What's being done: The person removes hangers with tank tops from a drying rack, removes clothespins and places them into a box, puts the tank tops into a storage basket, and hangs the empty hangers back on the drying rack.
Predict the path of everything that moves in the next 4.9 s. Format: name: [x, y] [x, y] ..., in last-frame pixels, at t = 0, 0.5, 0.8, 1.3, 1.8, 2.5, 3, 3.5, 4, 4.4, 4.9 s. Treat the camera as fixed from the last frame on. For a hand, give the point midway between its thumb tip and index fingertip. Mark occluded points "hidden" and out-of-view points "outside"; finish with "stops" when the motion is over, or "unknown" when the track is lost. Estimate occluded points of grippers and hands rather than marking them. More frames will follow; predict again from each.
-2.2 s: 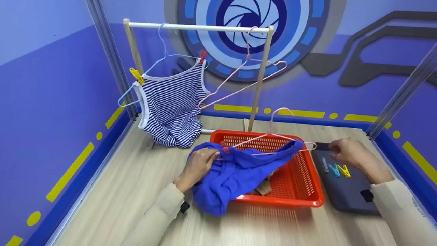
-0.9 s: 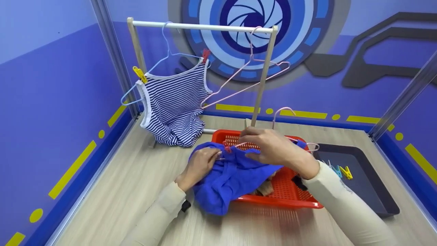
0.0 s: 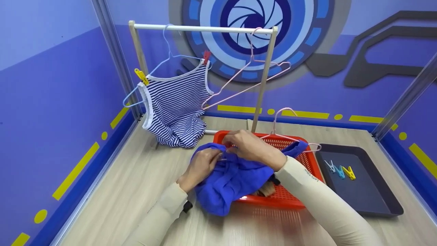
pink hanger: [276, 139] [276, 140] [276, 139] [276, 136] [268, 152] [272, 144] stops
red clothespin: [229, 148] [229, 147] [231, 146] [232, 143] [237, 132] [271, 122] [310, 127] [339, 138] [343, 162] [341, 173] [339, 187]
right hand: [227, 151] [229, 149] [231, 146] [232, 140] [235, 136] [267, 126] [308, 130] [337, 141] [341, 164] [339, 178] [338, 180]

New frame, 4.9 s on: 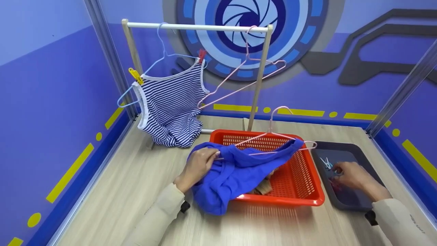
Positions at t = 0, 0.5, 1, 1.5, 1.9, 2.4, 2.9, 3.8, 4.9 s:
right hand: [333, 177] [333, 161] [316, 148] [299, 142] [298, 143] [306, 142] [316, 142] [320, 152] [313, 151]

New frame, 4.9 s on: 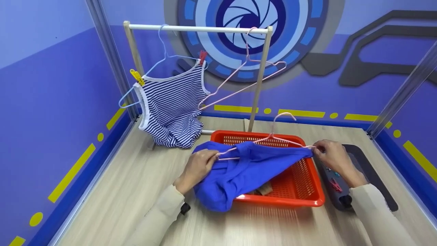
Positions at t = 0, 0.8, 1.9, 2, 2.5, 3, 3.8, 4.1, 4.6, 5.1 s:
pink hanger: [270, 141] [264, 140] [268, 141] [269, 140] [271, 140] [273, 138] [270, 136] [267, 139] [261, 139] [247, 136]
left hand: [222, 157] [240, 146] [227, 144] [223, 144] [207, 147] [196, 154] [212, 136] [220, 140] [215, 144] [200, 144]
right hand: [314, 152] [311, 150] [315, 150] [315, 151] [316, 153] [321, 151] [317, 151] [313, 152] [309, 150] [305, 158]

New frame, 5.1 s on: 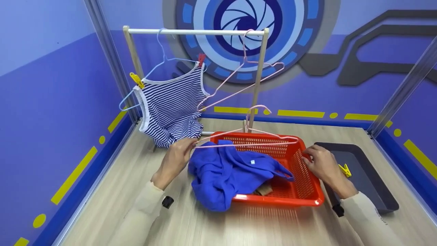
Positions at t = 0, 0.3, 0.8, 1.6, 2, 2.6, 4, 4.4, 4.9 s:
pink hanger: [246, 137] [240, 133] [220, 112] [176, 82] [185, 76] [211, 66] [223, 71] stops
left hand: [199, 145] [191, 144] [169, 135] [134, 124] [149, 115] [180, 100] [175, 100] [145, 94] [140, 95]

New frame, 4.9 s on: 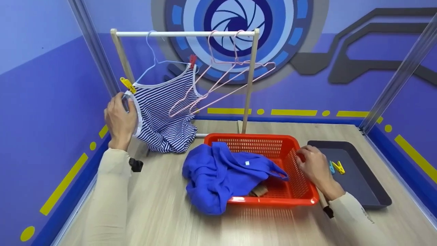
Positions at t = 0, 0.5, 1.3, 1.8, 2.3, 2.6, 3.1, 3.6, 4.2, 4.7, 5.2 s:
striped tank top: [165, 112] [166, 111] [160, 102] [153, 104] [148, 114] [147, 124] [143, 139] [145, 153] [143, 173] [153, 177] [182, 161]
light blue hanger: [156, 64] [158, 63] [144, 46] [132, 49] [122, 59] [119, 65] [121, 80] [129, 95] [140, 117] [156, 127] [190, 112]
yellow clothespin: [128, 85] [132, 86] [114, 76] [99, 85] [84, 99] [77, 110] [72, 128] [73, 143] [69, 166] [87, 166] [129, 141]
red clothespin: [193, 62] [194, 61] [185, 42] [179, 42] [174, 45] [176, 52] [187, 63] [197, 77] [211, 103] [226, 115] [254, 108]
left hand: [130, 99] [136, 99] [119, 91] [105, 100] [91, 114] [85, 125] [80, 144] [78, 159] [69, 181] [88, 182] [129, 157]

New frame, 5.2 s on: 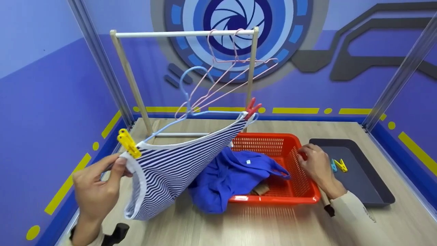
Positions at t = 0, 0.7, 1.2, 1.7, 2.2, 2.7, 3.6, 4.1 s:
striped tank top: [178, 166] [207, 149] [224, 137] [240, 143] [237, 156] [237, 162] [234, 166] [233, 166]
light blue hanger: [189, 114] [233, 90] [249, 69] [266, 84] [266, 106] [266, 116] [260, 128] [255, 131]
yellow clothespin: [129, 143] [176, 112] [192, 93] [215, 102] [222, 117] [225, 125] [220, 136] [218, 141]
red clothespin: [252, 109] [289, 93] [312, 74] [326, 90] [316, 117] [312, 129] [302, 137] [300, 137]
left hand: [130, 158] [175, 128] [191, 109] [213, 116] [219, 128] [222, 136] [218, 144] [216, 150]

